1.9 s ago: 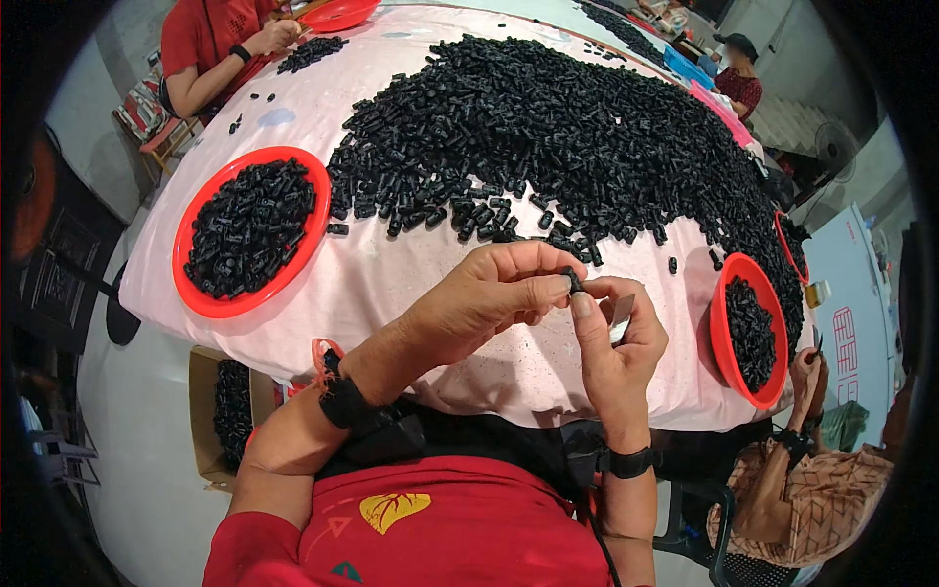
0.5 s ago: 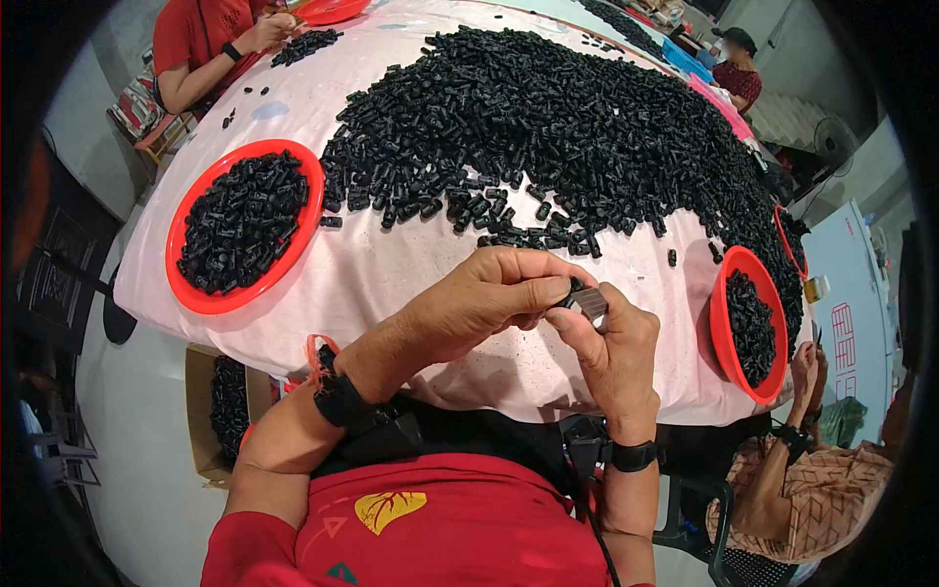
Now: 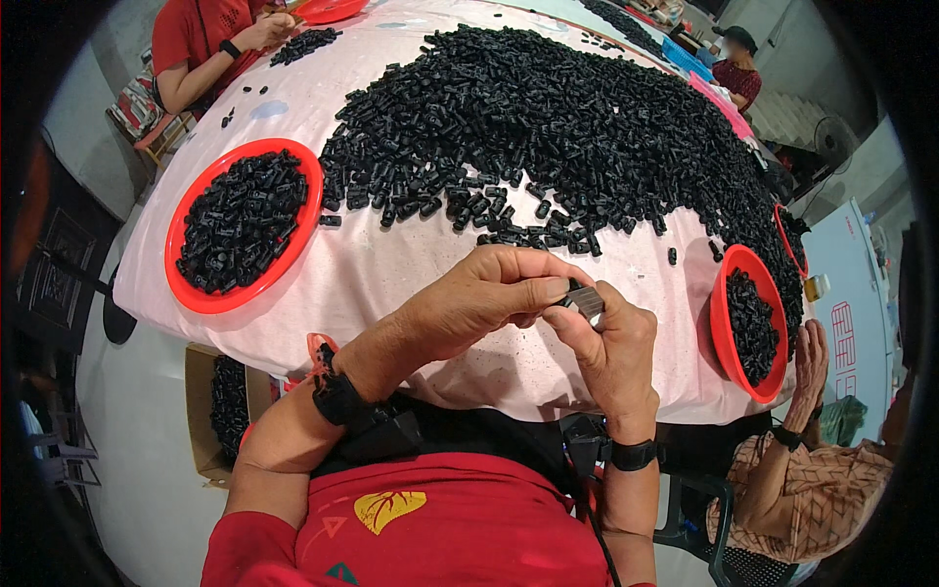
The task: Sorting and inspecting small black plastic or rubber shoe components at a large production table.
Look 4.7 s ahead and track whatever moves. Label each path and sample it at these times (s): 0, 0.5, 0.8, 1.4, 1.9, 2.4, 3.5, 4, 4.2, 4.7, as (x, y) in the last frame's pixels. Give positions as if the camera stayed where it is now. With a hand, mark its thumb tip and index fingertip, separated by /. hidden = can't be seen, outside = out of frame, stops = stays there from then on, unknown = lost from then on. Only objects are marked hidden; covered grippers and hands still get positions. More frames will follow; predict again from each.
small metal trimming blade: (587, 302) (588, 302) (588, 302) (578, 304) (617, 312) (610, 307) (582, 303) (589, 301) (586, 307) (594, 319)
left hand: (563, 287)/(587, 288) (563, 285)/(583, 288) (564, 285)/(588, 289) (561, 283)/(583, 286) (559, 269)/(574, 269) (561, 274)/(580, 271) (567, 286)/(588, 287) (567, 283)/(588, 288) (563, 280)/(586, 284) (564, 284)/(577, 273)
right hand: (545, 313)/(572, 306) (546, 312)/(569, 302) (542, 315)/(572, 306) (541, 310)/(567, 299) (576, 298)/(582, 277) (564, 301)/(585, 295) (544, 311)/(572, 306) (546, 312)/(572, 306) (542, 312)/(570, 302) (562, 310)/(576, 292)

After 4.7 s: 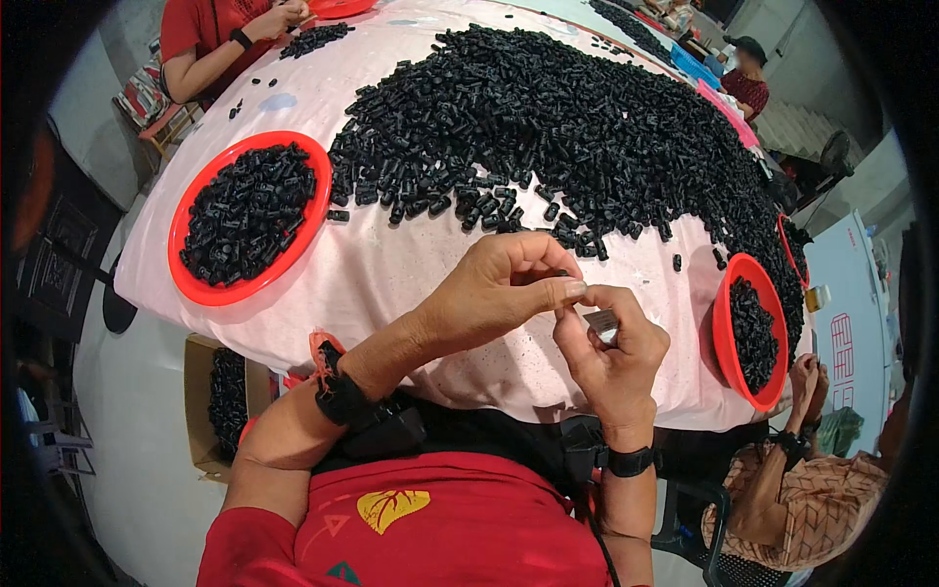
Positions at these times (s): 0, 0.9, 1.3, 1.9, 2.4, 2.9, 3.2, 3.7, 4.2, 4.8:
small metal trimming blade: (602, 323) (637, 316) (634, 317) (634, 318) (643, 299) (647, 292) (656, 298) (630, 295) (618, 314) (623, 334)
small black plastic piece: (576, 290) (575, 295) (577, 297) (583, 292) (440, 155) hidden hidden hidden hidden hidden
small black plastic piece: hidden hidden hidden hidden (540, 280) (540, 280) (546, 277) (554, 282) (565, 288) (569, 292)
left hand: (573, 288)/(586, 277) (565, 281)/(579, 285) (568, 286)/(581, 284) (568, 282)/(579, 277) (428, 152)/(438, 148) (333, 124)/(348, 130) (552, 282)/(554, 265) (554, 272)/(564, 268) (556, 276)/(576, 273) (561, 276)/(577, 272)
right hand: (570, 313)/(585, 296) (585, 300)/(591, 273) (584, 298)/(590, 274) (593, 299)/(589, 280) (611, 282)/(601, 275) (613, 277)/(606, 280) (624, 279)/(616, 279) (593, 286)/(595, 283) (557, 308)/(583, 269) (574, 308)/(587, 282)

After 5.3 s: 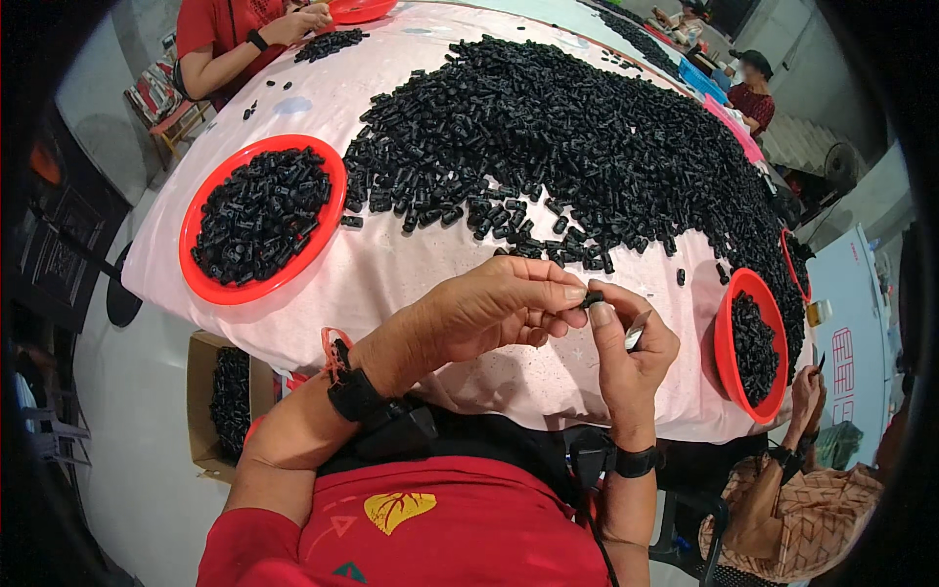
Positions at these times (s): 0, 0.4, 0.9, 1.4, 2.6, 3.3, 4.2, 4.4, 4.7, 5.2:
small metal trimming blade: (637, 327) (634, 331) (643, 323) (615, 319) (598, 315) (598, 315) (634, 323) (620, 325) (616, 319) (602, 313)
left hand: (572, 289)/(582, 290) (574, 294)/(580, 297) (577, 297)/(585, 299) (573, 296)/(591, 294) (573, 301)/(589, 301) (575, 301)/(590, 300) (574, 286)/(590, 285) (573, 283)/(589, 284) (577, 291)/(595, 297) (578, 297)/(598, 300)
right hand: (594, 304)/(599, 281) (591, 310)/(596, 287) (606, 303)/(596, 296) (576, 319)/(590, 317) (562, 321)/(583, 323) (558, 328)/(581, 321) (590, 304)/(602, 295) (577, 310)/(592, 306) (570, 321)/(593, 319) (560, 324)/(584, 317)

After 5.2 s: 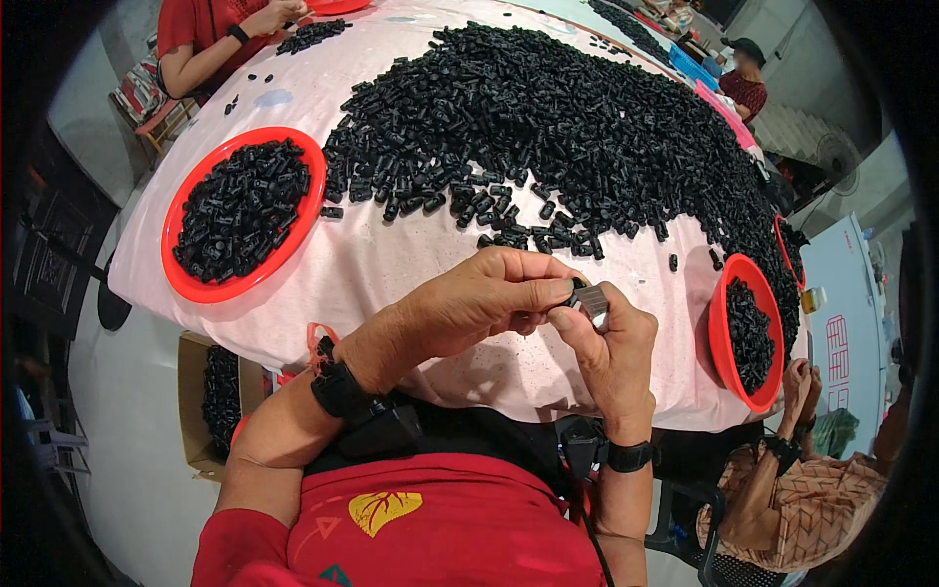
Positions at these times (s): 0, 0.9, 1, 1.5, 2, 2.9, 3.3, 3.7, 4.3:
small metal trimming blade: (591, 301) (592, 303) (592, 301) (588, 301) (613, 315) (617, 332) (594, 306) (590, 300) (587, 303)
right hand: (547, 313)/(572, 305) (547, 314)/(571, 308) (548, 312)/(572, 307) (546, 310)/(573, 308) (570, 301)/(578, 275) (559, 311)/(582, 289) (545, 312)/(571, 302) (545, 309)/(566, 280) (546, 307)/(564, 289)

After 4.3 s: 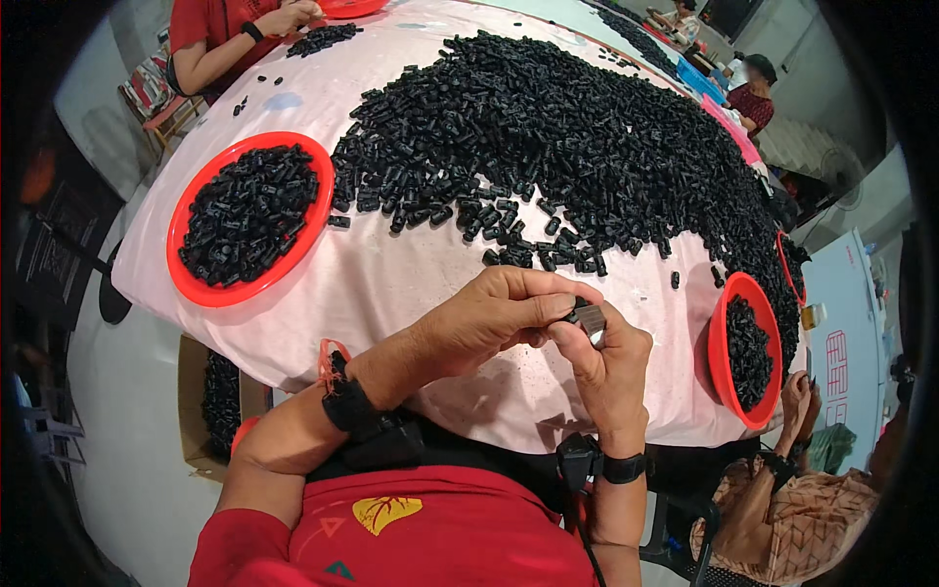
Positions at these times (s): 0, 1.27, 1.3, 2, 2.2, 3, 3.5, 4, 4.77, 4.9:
small metal trimming blade: (590, 320) (624, 333) (627, 332) (633, 321) (625, 323) (609, 319) (612, 334) (599, 349) (620, 332) (621, 330)
small black plastic piece: (574, 308) (570, 317) (569, 320) (420, 164) hidden hidden hidden hidden hidden hidden
small black plastic piece: (490, 258) (490, 258) (490, 258) (490, 258) (490, 258) (522, 260) (556, 293) (559, 298) (573, 301) (573, 303)
left hand: (570, 300)/(594, 301) (571, 302)/(589, 292) (572, 303)/(589, 292) (401, 156)/(413, 159) (269, 162)/(290, 152) (509, 271)/(517, 249) (550, 287)/(568, 282) (555, 288)/(572, 285) (558, 290)/(566, 291) (556, 292)/(566, 292)
right hand: (550, 324)/(567, 306) (575, 316)/(584, 297) (577, 315)/(584, 298) (603, 302)/(597, 304) (594, 302)/(591, 307) (576, 305)/(577, 308) (552, 323)/(581, 291) (559, 327)/(575, 294) (571, 309)/(585, 288) (573, 309)/(584, 290)

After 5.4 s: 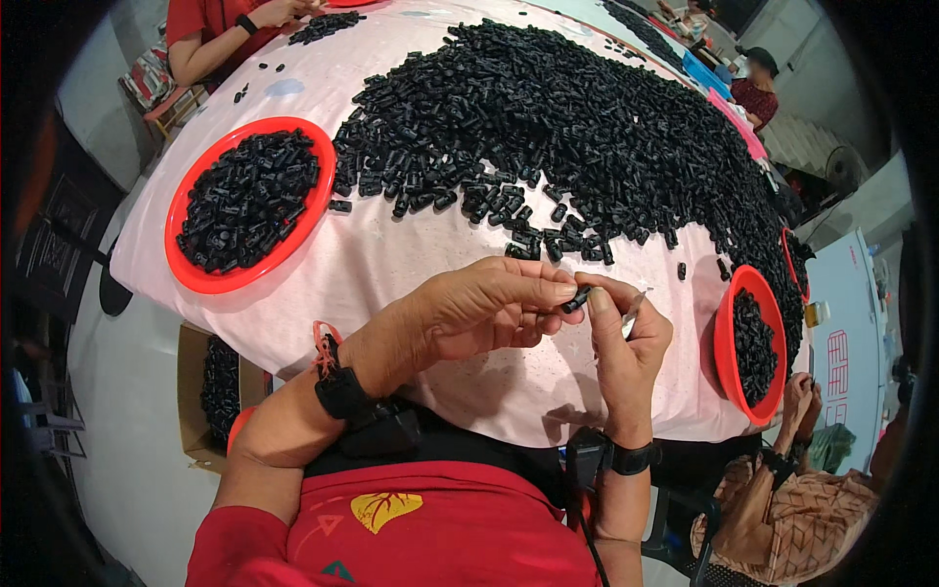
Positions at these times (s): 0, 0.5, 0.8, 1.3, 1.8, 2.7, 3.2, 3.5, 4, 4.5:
small metal trimming blade: (632, 313) (608, 312) (596, 309) (595, 307) (592, 307) (594, 307) (587, 309) (617, 315) (620, 315) (596, 303)
right hand: (595, 295)/(586, 281) (561, 317)/(590, 315) (550, 319)/(579, 315) (557, 314)/(582, 318) (551, 318)/(580, 309) (550, 317)/(579, 313) (548, 316)/(577, 312) (583, 307)/(590, 280) (577, 300)/(585, 295) (555, 311)/(577, 307)

